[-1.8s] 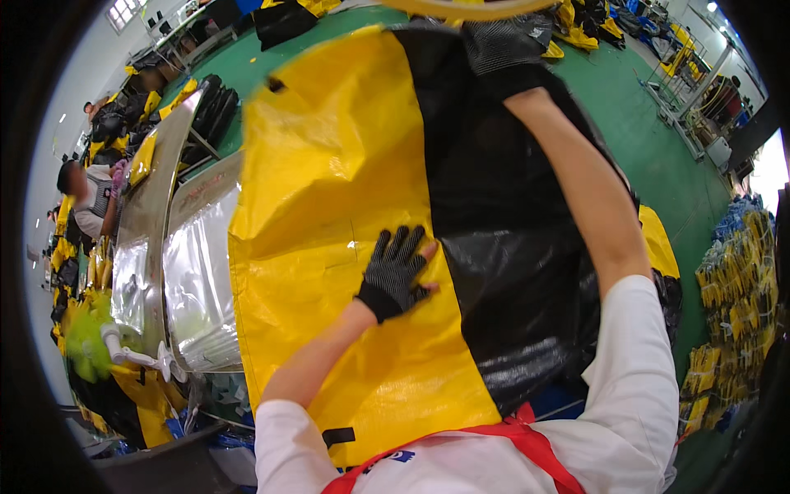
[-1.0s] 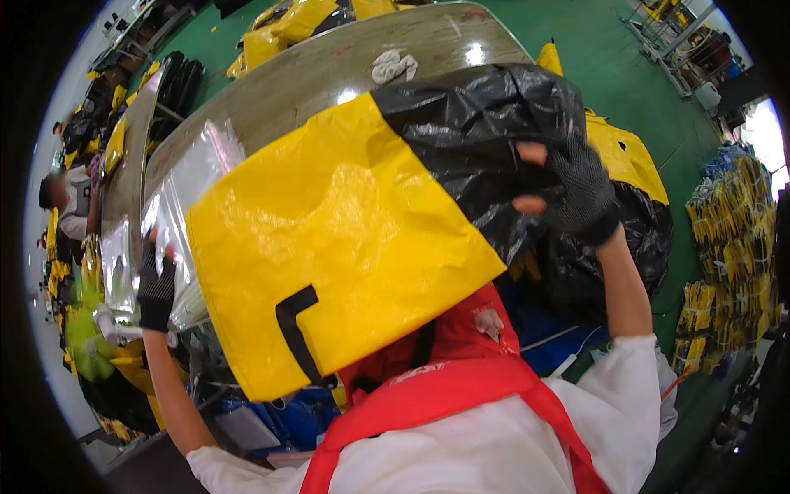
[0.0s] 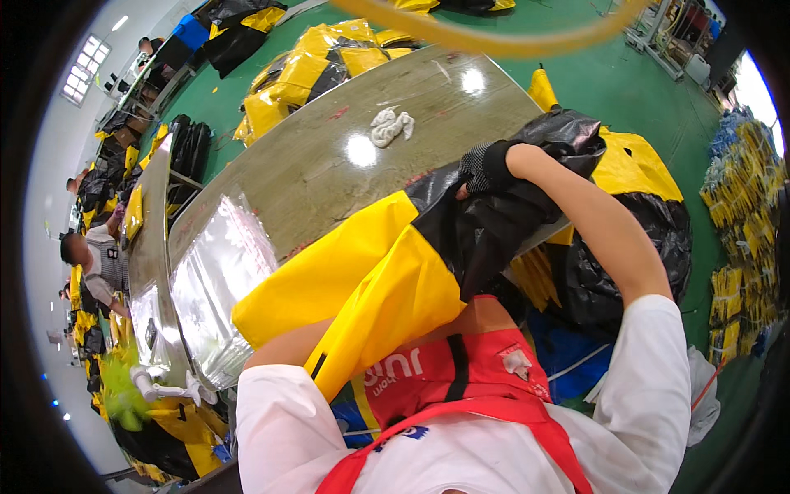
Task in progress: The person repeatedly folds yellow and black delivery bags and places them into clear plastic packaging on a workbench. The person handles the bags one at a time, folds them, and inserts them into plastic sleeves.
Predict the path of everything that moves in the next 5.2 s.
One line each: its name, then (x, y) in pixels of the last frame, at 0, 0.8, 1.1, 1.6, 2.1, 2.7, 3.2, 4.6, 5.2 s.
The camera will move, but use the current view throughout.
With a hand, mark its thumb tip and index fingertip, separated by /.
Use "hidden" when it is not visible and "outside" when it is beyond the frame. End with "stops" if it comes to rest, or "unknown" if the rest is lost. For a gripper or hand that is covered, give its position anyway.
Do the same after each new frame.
yellow and black delivery bag: (413, 253) (406, 263) (411, 254) (419, 246) (367, 285) (352, 301) (404, 254) (420, 321) (434, 233)
left hand: (429, 299)/(435, 262) (258, 332)/(235, 324) (470, 245)/(453, 202) (477, 218)/(462, 179) (304, 277)/(292, 251) (250, 367)/(264, 345) (440, 223)/(425, 187) (415, 270)/(419, 236) (257, 259)/(242, 252)
right hand: (461, 200)/(466, 191) (470, 193)/(494, 190) (504, 185)/(502, 161) (578, 192)/(577, 182) (407, 305)/(386, 266) (352, 318)/(338, 290) (387, 308)/(379, 289) (492, 303)/(482, 293) (492, 229)/(485, 219)

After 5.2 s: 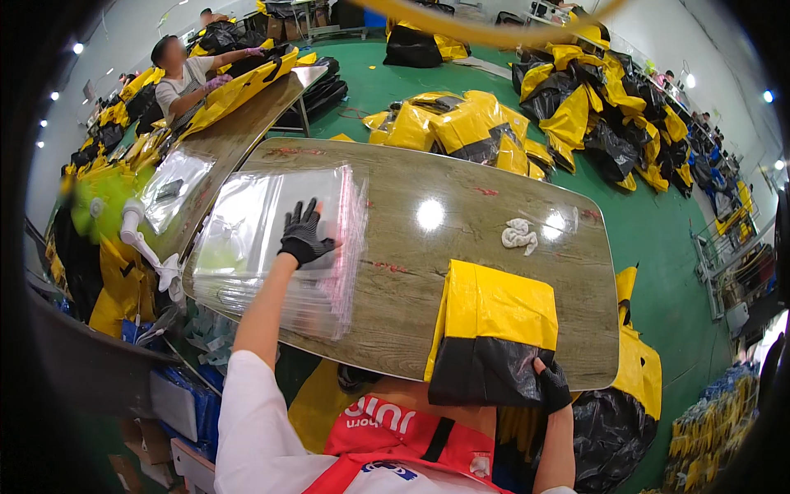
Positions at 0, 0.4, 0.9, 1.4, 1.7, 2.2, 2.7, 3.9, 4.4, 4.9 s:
yellow and black delivery bag: (494, 333) (512, 331) (497, 372) (415, 394) (419, 394) (413, 390) (432, 411) (419, 410) (435, 417) (427, 414)
clear plastic sleeve: (281, 241) (396, 281) (413, 294) (420, 280) (458, 285) (460, 295) (459, 326) (438, 362) (447, 360) (439, 379)
left hand: (337, 237)/(327, 218) (389, 324)/(404, 305) (407, 316)/(417, 301) (391, 362)/(407, 342) (376, 357)/(393, 334) (372, 351)/(377, 331) (374, 417)/(383, 406) (381, 368)/(386, 362) (374, 387)/(383, 382) (372, 390)/(378, 380)
right hand: (539, 359)/(534, 349) (560, 361)/(552, 351) (551, 387)/(548, 376) (474, 325)/(472, 325) (502, 356)/(498, 358) (471, 415)/(472, 415) (483, 437)/(480, 413) (455, 450)/(467, 413) (487, 412)/(485, 402) (480, 426)/(479, 412)

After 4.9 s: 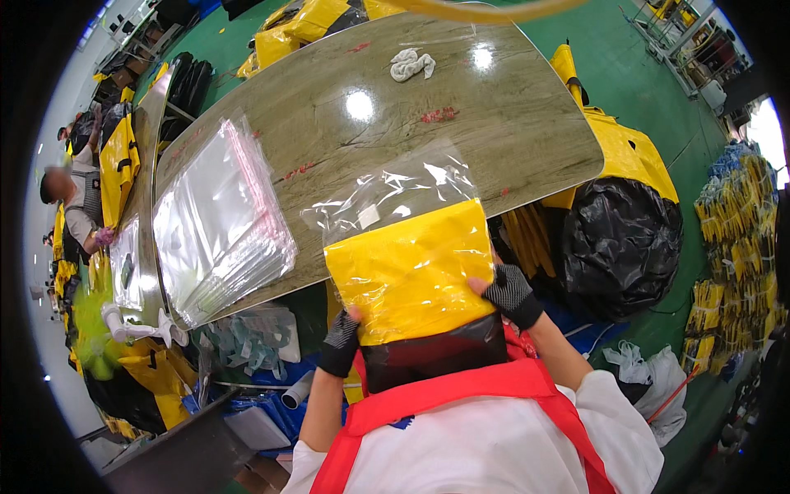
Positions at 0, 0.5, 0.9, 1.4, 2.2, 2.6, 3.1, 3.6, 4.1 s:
yellow and black delivery bag: (417, 290) (420, 292) (385, 215) (416, 185) (451, 158) (418, 149) (405, 204) (407, 267) (398, 267)
clear plastic sleeve: (407, 247) (417, 274) (374, 206) (408, 181) (449, 167) (417, 154) (395, 151) (400, 246) (391, 242)
left hand: (354, 296)/(360, 282) (366, 320)/(374, 309) (386, 295)/(378, 277) (444, 230)/(451, 161) (434, 235)/(397, 140) (314, 187)/(312, 142) (125, 260)/(170, 180) (284, 172)/(308, 166) (297, 169)/(306, 161)
right hand: (474, 276)/(468, 261) (481, 326)/(473, 284) (468, 283)/(481, 222) (471, 220)/(489, 181) (481, 212)/(504, 143) (536, 106)/(517, 104) (628, 36)/(605, 16) (431, 107)/(428, 98) (302, 160)/(304, 154)

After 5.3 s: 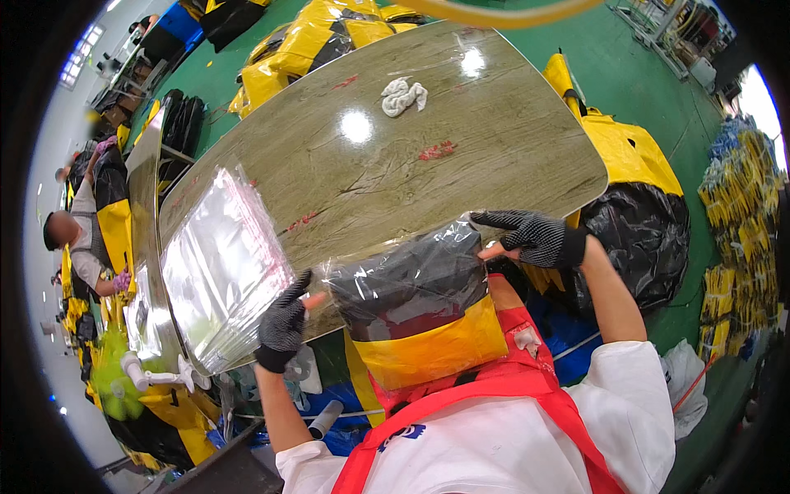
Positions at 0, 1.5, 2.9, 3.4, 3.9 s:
yellow and black delivery bag: (632, 204) (473, 198) (389, 207) (421, 189) (418, 200)
left hand: (294, 303)/(305, 289) (244, 130)/(313, 99) (189, 293)/(180, 281) (242, 258)/(237, 253) (221, 272)/(217, 249)
right hand: (505, 247)/(484, 231) (395, 421)/(389, 415) (564, 129)/(576, 116) (609, 123)/(615, 106) (483, 15)/outside

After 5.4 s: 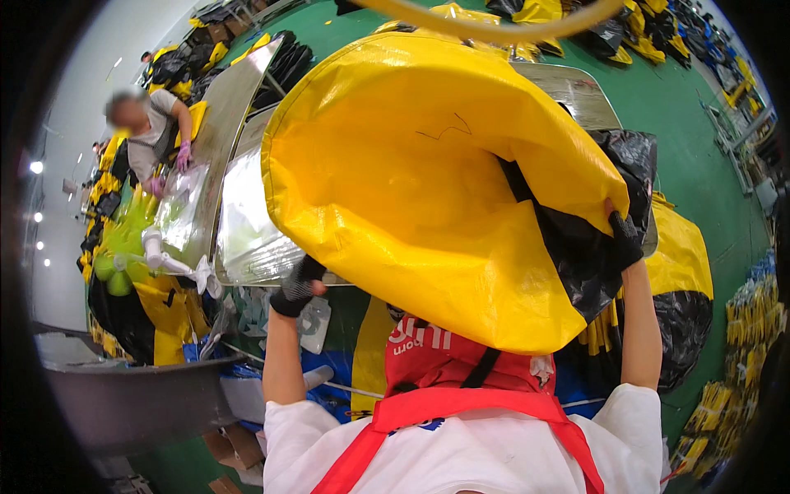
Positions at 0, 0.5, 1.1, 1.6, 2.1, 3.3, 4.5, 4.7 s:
yellow and black delivery bag: (457, 198) (478, 213) (484, 224) (488, 218) (504, 214) (510, 214) (501, 244) (493, 245)
left hand: (316, 286)/(325, 244) (367, 202)/(374, 191) (288, 153)/(292, 131) (310, 171)/(317, 159) (310, 211)/(315, 199) (510, 274)/(535, 255) (284, 282)/(278, 270) (289, 266)/(285, 258)
right hand: (610, 203)/(601, 198) (558, 236)/(563, 196) (531, 299)/(510, 279) (530, 307)/(523, 282) (508, 321)/(492, 272) (583, 207)/(582, 200) (626, 294)/(625, 271) (624, 247)/(625, 238)

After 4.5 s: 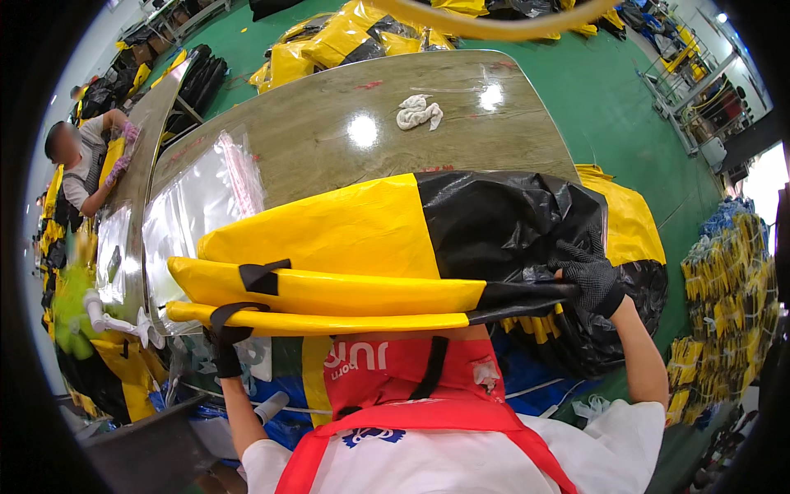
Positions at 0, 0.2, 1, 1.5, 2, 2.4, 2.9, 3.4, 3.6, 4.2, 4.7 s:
yellow and black delivery bag: (413, 259) (405, 261) (399, 246) (410, 243) (362, 263) (346, 270) (352, 283) (424, 243) (431, 253) (448, 297) (433, 232)
left hand: (214, 328)/(207, 315) (215, 311)/(210, 302) (412, 240)/(405, 196) (474, 234)/(460, 193) (469, 230)/(461, 191) (231, 277)/(206, 263) (239, 338)/(249, 317) (468, 247)/(478, 203) (460, 235)/(475, 196) (423, 236)/(442, 217) (317, 219)/(304, 215)
right hand: (561, 292)/(557, 268) (553, 242)/(554, 231) (516, 222)/(532, 215) (570, 229)/(586, 218) (439, 284)/(427, 246) (367, 302)/(374, 253) (346, 289)/(339, 258) (405, 284)/(401, 269) (432, 300)/(424, 288) (504, 280)/(507, 261) (483, 254)/(476, 225)

